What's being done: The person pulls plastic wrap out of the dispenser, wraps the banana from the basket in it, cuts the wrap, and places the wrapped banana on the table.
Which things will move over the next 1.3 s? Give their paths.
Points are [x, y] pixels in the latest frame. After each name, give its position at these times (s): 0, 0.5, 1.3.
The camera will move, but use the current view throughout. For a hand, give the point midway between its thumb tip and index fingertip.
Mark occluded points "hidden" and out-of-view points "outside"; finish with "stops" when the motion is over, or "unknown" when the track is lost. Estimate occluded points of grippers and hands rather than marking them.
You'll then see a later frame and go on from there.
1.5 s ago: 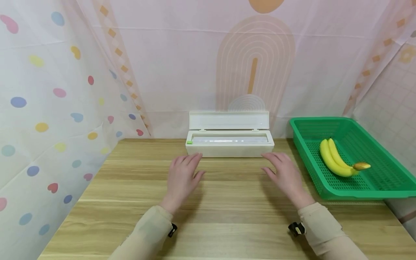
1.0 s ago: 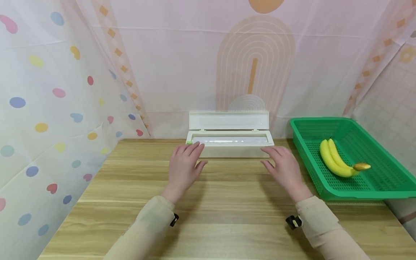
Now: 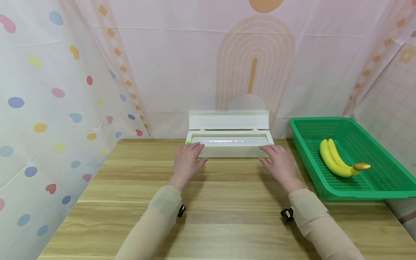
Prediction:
left hand: [196, 152] [192, 143] [190, 142]
right hand: [250, 153] [250, 146] [248, 141]

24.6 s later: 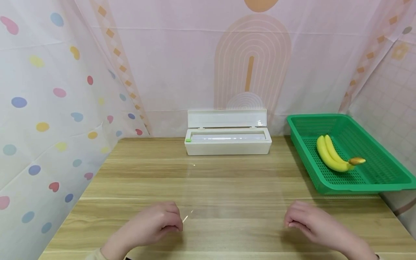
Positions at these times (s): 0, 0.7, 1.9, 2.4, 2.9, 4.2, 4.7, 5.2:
left hand: [171, 229] [174, 233] [178, 234] [178, 234] [178, 234] [177, 220] [183, 197] [187, 199]
right hand: [277, 225] [271, 229] [269, 232] stops

